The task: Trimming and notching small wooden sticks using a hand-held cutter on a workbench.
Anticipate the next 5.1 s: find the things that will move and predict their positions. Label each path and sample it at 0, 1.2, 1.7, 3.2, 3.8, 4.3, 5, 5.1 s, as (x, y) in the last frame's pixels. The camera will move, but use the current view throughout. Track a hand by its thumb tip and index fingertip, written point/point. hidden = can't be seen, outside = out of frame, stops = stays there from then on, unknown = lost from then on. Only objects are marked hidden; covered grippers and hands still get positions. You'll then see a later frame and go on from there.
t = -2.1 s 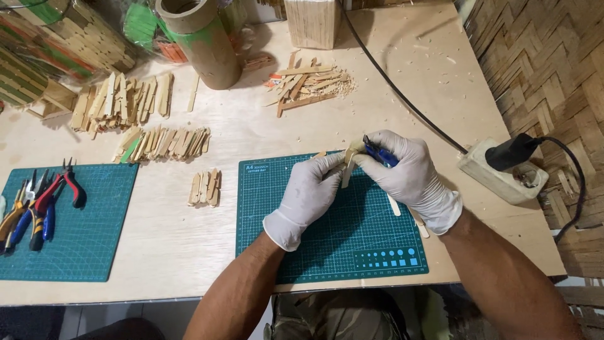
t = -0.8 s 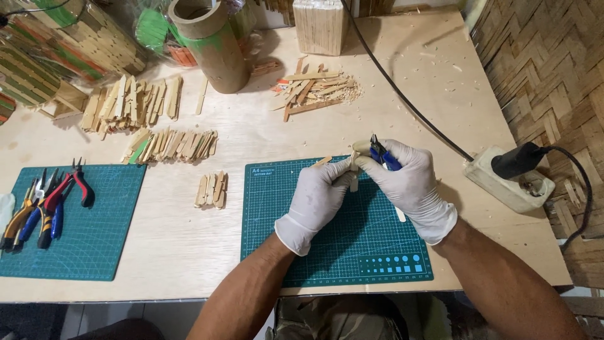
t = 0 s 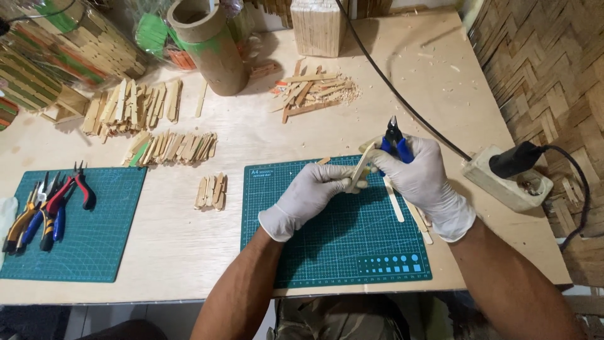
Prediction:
blue-handled flush cutter: (394, 141) (402, 130) (408, 131) (414, 124) (410, 126) (409, 130) (395, 132) (380, 142)
pair of pale wooden craft sticks: (361, 165) (366, 159) (373, 163) (370, 155) (367, 158) (369, 155) (339, 136) (335, 133)
left hand: (359, 184)/(368, 169) (365, 181)/(369, 176) (367, 188)/(374, 178) (354, 178)/(366, 169) (353, 182)/(362, 175) (363, 176)/(367, 169) (333, 152)/(337, 154) (329, 149)/(333, 151)
right hand: (360, 152)/(367, 149) (367, 145)/(370, 141) (370, 142)/(371, 140) (378, 137)/(387, 137) (375, 141)/(381, 140) (375, 140)/(383, 139) (368, 136)/(365, 131) (352, 142)/(350, 139)

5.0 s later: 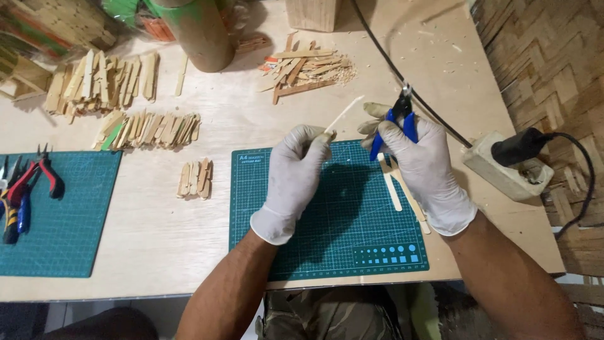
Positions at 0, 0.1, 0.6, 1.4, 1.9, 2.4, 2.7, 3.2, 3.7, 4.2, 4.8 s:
blue-handled flush cutter: (400, 115) (385, 125) (357, 155) (354, 156) (362, 151) (360, 153) stops
pair of pale wooden craft sticks: (338, 119) (334, 115) (331, 113) (327, 111) (344, 121) (344, 124) stops
left hand: (331, 136)/(335, 139) (327, 133)/(332, 135) (324, 130)/(328, 134) (323, 126)/(325, 131) (334, 138)/(338, 138) (336, 138)/(340, 137) (336, 139)/(339, 140) (336, 137)/(339, 145) (338, 136)/(339, 149) (337, 139)/(341, 143) (336, 142)/(342, 141)
right hand: (371, 119)/(367, 113) (353, 126)/(350, 122) (340, 163)/(332, 170) (340, 165)/(335, 179) (351, 152)/(357, 152) (351, 153)/(353, 146) (351, 154)/(352, 147) (350, 153)/(352, 146) (344, 156)/(355, 160) (345, 158)/(359, 163) (347, 155)/(364, 163)

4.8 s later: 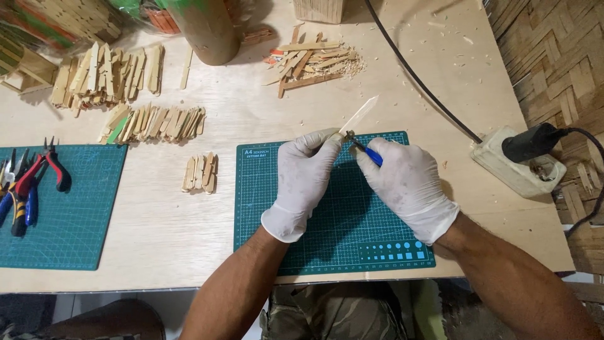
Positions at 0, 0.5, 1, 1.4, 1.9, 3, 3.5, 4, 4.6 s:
left hand: (344, 137)/(350, 137) (345, 137)/(351, 134) (345, 137)/(346, 125) (342, 134)/(346, 131) (339, 134)/(342, 140) (343, 141)/(347, 147) (341, 143)/(348, 147) (343, 147)/(350, 149) (339, 138)/(344, 138)
right hand: (355, 151)/(371, 158) (356, 152)/(371, 152) (356, 152)/(371, 149) (350, 149)/(363, 145) (360, 148)/(370, 147) (361, 165)/(377, 149) (358, 157)/(376, 151) (360, 156)/(382, 151) (357, 154)/(366, 141)

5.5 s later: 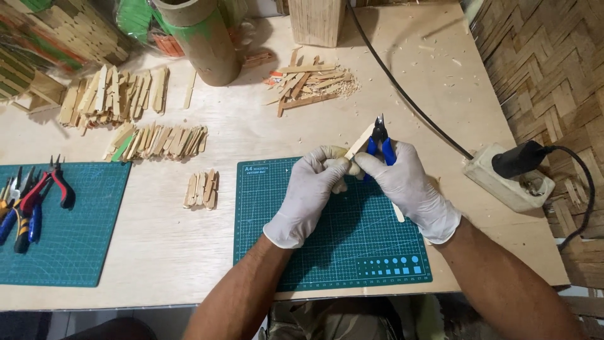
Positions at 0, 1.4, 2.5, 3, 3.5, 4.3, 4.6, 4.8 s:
blue-handled flush cutter: (380, 140) (433, 118) (425, 122) (390, 149) (370, 150) (386, 146) (383, 151) (379, 158)
pair of pale wooden craft sticks: (357, 146) (364, 149) (365, 157) (357, 165) (332, 153) (347, 166) (357, 175) (361, 181)
left hand: (353, 161)/(352, 154) (337, 153)/(335, 157) (352, 158)/(353, 152) (363, 177)/(358, 167) (328, 143)/(328, 146) (345, 158)/(345, 140) (350, 177)/(356, 165) (354, 184)/(361, 176)
right hand: (347, 157)/(355, 156) (385, 125)/(395, 123) (378, 130)/(387, 127) (349, 155)/(359, 149) (336, 170)/(344, 162) (363, 174)/(372, 175) (364, 180)/(371, 181) (362, 184)/(368, 184)

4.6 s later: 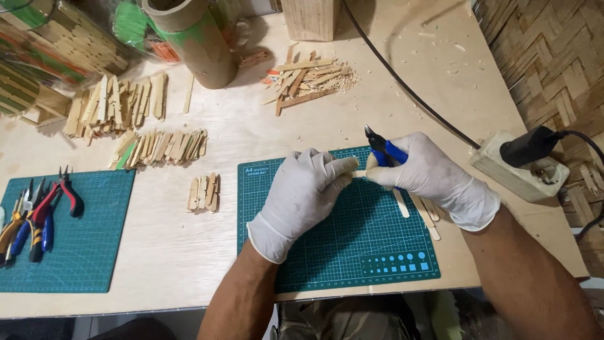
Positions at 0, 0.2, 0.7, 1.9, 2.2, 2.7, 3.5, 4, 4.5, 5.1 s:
blue-handled flush cutter: (382, 147) (379, 154) (377, 146) (374, 150) (368, 155) (407, 125) (405, 125) (372, 150) (369, 161) (372, 167)
pair of pale wooden craft sticks: (357, 174) (361, 179) (330, 145) (327, 138) (327, 136) (350, 149) (350, 156) (333, 143) (333, 144) (337, 154)
left hand: (349, 176)/(356, 163) (354, 182)/(361, 174) (329, 152)/(335, 151) (330, 145)/(339, 148) (326, 143)/(332, 146) (349, 161)/(355, 160) (353, 160)/(353, 152) (335, 152)/(336, 152) (338, 155)/(339, 147) (340, 159)/(343, 154)
right hand: (365, 178)/(372, 179) (363, 182)/(369, 182) (354, 149)/(356, 158) (355, 159)/(353, 158) (353, 158)/(352, 160) (358, 137)/(367, 129) (363, 141)/(369, 128) (356, 158)/(359, 163) (358, 164)/(358, 161) (359, 169)/(359, 158)

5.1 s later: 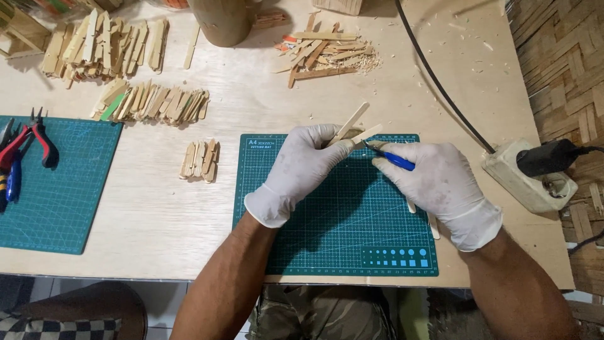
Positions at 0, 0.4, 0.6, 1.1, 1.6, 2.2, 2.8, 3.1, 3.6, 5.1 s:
blue-handled flush cutter: (389, 157) (392, 159) (392, 159) (389, 158) (390, 159) (392, 157) (395, 157) (393, 151) (416, 124) (439, 109)
pair of pale wooden craft sticks: (356, 138) (357, 143) (358, 143) (355, 145) (356, 147) (358, 148) (360, 148) (359, 142) (360, 134) (369, 151)
left hand: (359, 144)/(362, 139) (360, 149)/(358, 152) (359, 149)/(358, 153) (359, 152)/(359, 152) (358, 152)/(359, 151) (359, 155)/(360, 154) (359, 160)/(361, 156) (361, 152)/(363, 149) (366, 143)/(363, 140) (357, 132)/(379, 144)
right hand: (375, 157)/(376, 145) (375, 164)/(377, 151) (375, 163)/(378, 151) (379, 163)/(377, 150) (382, 161)/(377, 146) (382, 159)/(383, 149) (384, 162)/(395, 162) (383, 150)/(387, 145) (374, 138)/(384, 129) (387, 127)/(401, 112)

